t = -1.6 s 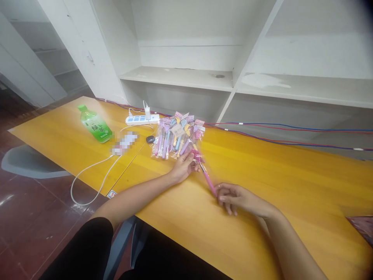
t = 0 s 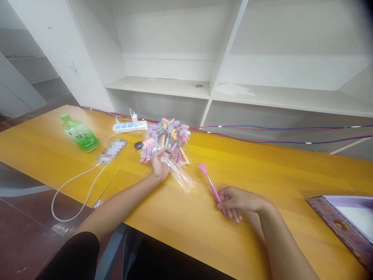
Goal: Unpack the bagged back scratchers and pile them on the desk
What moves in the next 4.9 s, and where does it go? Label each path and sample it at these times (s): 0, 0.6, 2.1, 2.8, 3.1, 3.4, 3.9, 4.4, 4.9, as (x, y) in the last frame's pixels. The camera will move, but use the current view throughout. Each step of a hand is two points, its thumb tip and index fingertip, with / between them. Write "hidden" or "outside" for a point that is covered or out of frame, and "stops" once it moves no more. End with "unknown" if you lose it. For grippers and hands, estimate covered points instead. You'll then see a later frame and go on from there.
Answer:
pink back scratcher: (210, 181) (217, 170) (206, 168) stops
pink handle grip: (218, 198) (218, 187) (207, 195) stops
clear plastic bag: (175, 169) (188, 193) (178, 209) (169, 205) (168, 204) (169, 205) (166, 205) stops
pink label card: (149, 143) (185, 159) (191, 177) (192, 178) (192, 177) (193, 178) (193, 180) (193, 179) (196, 184)
left hand: (163, 150)/(169, 154) (191, 177)/(197, 178) (197, 185)/(198, 190) (197, 185)/(197, 190) (196, 184)/(196, 190) (198, 186)/(197, 192) (198, 188)/(197, 194) (197, 186)/(197, 194) (198, 191)/(195, 198)
right hand: (217, 209)/(224, 210) (210, 191)/(219, 197) (198, 181)/(195, 181) (198, 181)/(196, 184) (199, 182)/(196, 183) (199, 184)/(198, 185) (200, 186)/(200, 188) (200, 185)/(199, 186) (206, 184)/(208, 185)

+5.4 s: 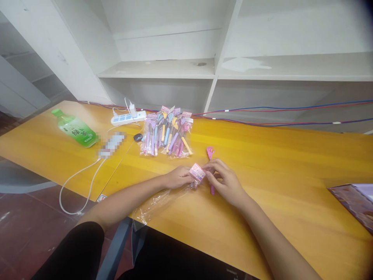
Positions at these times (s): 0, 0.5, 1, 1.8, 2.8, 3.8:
pink back scratcher: (210, 158) (210, 158) (210, 158) (211, 163) (225, 161) (223, 188)
pink handle grip: (212, 185) (212, 185) (212, 185) (212, 185) (202, 173) (196, 180)
clear plastic bag: (166, 199) (164, 201) (181, 224) (201, 171) (206, 177) (206, 177)
pink label card: (198, 173) (199, 174) (181, 175) (160, 170) stops
left hand: (198, 180)/(199, 186) (197, 182)/(198, 188) (196, 216)/(195, 215) (201, 179)/(199, 171) (202, 181)/(203, 172) (189, 180)/(186, 184)
right hand: (207, 171)/(202, 172) (207, 169)/(205, 173) (200, 169)/(197, 168) (209, 165)/(205, 173) (212, 164)/(212, 168) (205, 171)/(213, 190)

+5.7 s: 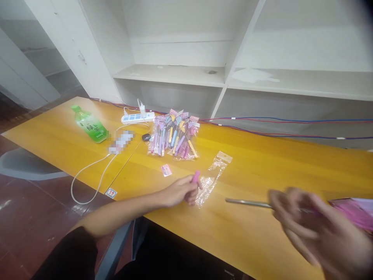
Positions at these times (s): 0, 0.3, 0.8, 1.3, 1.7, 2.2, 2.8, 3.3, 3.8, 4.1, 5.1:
pink back scratcher: (280, 206) (238, 174) (225, 179) (253, 182) stops
pink handle grip: (195, 180) (207, 174) (213, 174) (242, 187) (242, 185) (243, 181) stops
clear plastic bag: (212, 179) (212, 179) (212, 179) (212, 177) (217, 177) (214, 182) (298, 188) (298, 191) stops
clear plastic bag: hidden hidden hidden hidden hidden hidden hidden hidden (181, 140) (182, 140) (190, 189)
left hand: (202, 185)/(198, 189) (213, 175)/(211, 165) (218, 183)/(212, 166) (210, 189)/(212, 188) (212, 206)/(216, 196) (216, 198)/(217, 197) (205, 184)/(210, 188) (200, 179)/(202, 184) (204, 185)/(208, 188) (203, 187)/(207, 191) (206, 187)/(205, 180)
right hand: (290, 183)/(274, 199) (239, 162)/(236, 166) (218, 171)/(215, 170) (243, 168)/(247, 179) (244, 168)/(253, 168) (217, 173)/(222, 179) (279, 173)/(273, 171) (180, 134)/(189, 137) (179, 137)/(184, 134) (180, 135)/(183, 135) unknown

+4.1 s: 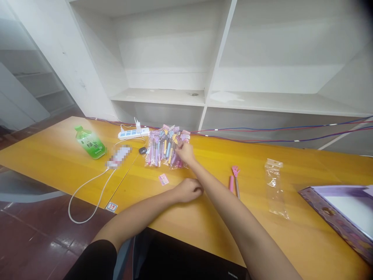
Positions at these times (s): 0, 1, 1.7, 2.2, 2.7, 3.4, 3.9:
purple back scratcher: hidden (186, 195) (177, 200) (176, 199) (175, 198) (176, 198) (175, 205)
purple handle grip: hidden (173, 207) (162, 211) (159, 208) stops
clear plastic bag: (177, 151) (188, 194) (177, 203) (177, 201) (178, 198) (179, 198) (189, 205)
pink label card: hidden (207, 174) (200, 179) (203, 181) (204, 180) (205, 182) (183, 184)
left hand: (199, 192)/(203, 195) (201, 190)/(200, 185) (202, 184)/(199, 187) (202, 188)/(202, 189) (202, 184)/(202, 185) (202, 185)/(203, 183) (203, 206)/(203, 207)

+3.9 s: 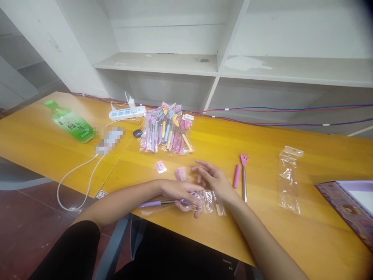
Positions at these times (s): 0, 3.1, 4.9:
purple back scratcher: (170, 202) (213, 173) hidden
purple handle grip: (150, 204) (204, 188) hidden
clear plastic bag: (186, 203) (354, 168) (315, 197)
pink label card: (181, 173) (153, 179) (153, 179)
left hand: (204, 206)/(204, 205) (208, 195)/(204, 198) outside
right hand: (201, 168)/(198, 164) (324, 132)/(320, 139) unknown

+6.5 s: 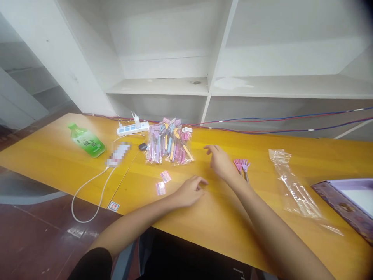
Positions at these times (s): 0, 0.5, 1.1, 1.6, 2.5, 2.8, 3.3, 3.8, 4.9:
yellow back scratcher: (184, 146) (186, 146) (194, 185) (184, 202) (183, 205) (182, 204) (178, 207) (184, 196) (218, 176)
clear plastic bag: (184, 146) (185, 144) (195, 181) (186, 200) (185, 201) (184, 201) (185, 203) (185, 190) (235, 166)
purple label card: hidden hidden (208, 156) (203, 175) (204, 177) (203, 177) (216, 166) (170, 178) (170, 178)
left hand: (203, 191)/(207, 185) (190, 183)/(195, 183) (204, 173)/(205, 174) (206, 182)/(203, 178) (200, 186)/(204, 165) (199, 185)/(208, 169) (204, 196)/(213, 173) (191, 165)/(189, 157) (200, 183)/(199, 184)
right hand: (215, 158)/(205, 149) (188, 151)/(190, 147) (216, 166)/(216, 166) (204, 179)/(204, 175) (214, 172)/(213, 174) (210, 174)/(206, 175) (217, 166)/(217, 170) (190, 191)/(187, 192) (245, 163)/(238, 164)

